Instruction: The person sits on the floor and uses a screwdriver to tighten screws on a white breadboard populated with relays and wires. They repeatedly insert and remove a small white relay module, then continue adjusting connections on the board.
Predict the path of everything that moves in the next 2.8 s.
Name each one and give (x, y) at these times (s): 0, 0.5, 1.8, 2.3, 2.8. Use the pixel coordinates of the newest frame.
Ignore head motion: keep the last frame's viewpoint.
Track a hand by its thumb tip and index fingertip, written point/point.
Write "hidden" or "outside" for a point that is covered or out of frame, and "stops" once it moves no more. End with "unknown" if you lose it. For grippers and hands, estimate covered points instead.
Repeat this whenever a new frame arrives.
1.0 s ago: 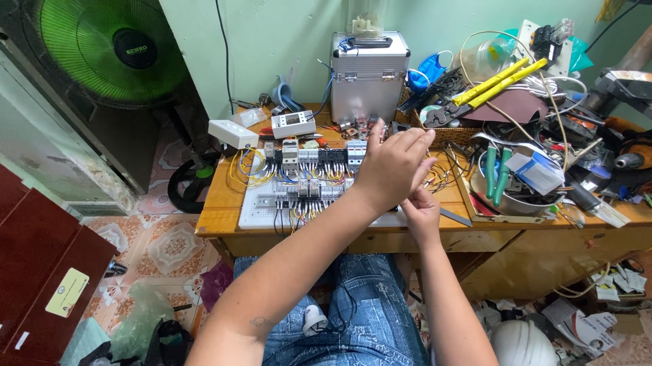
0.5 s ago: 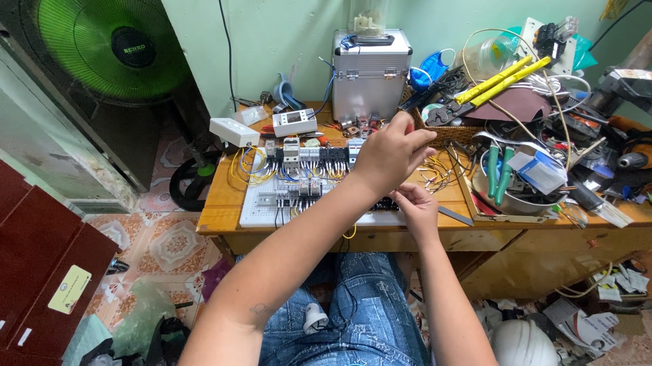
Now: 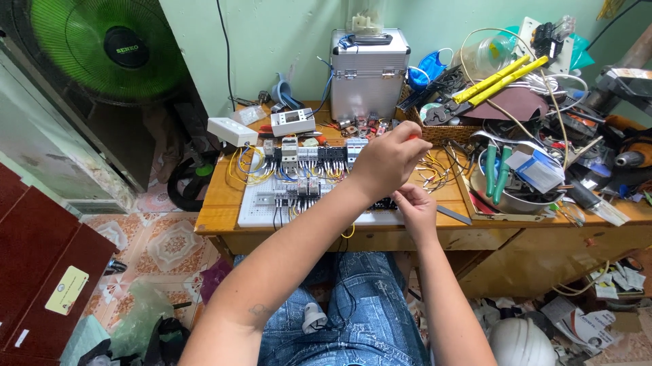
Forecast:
blue and orange screwdriver: (412, 139) (409, 147) (419, 159) (416, 155) (414, 154)
left hand: (422, 152)/(430, 143) (424, 152)/(425, 127) (422, 175)/(436, 131) (413, 170)/(427, 119) (416, 167)/(423, 120)

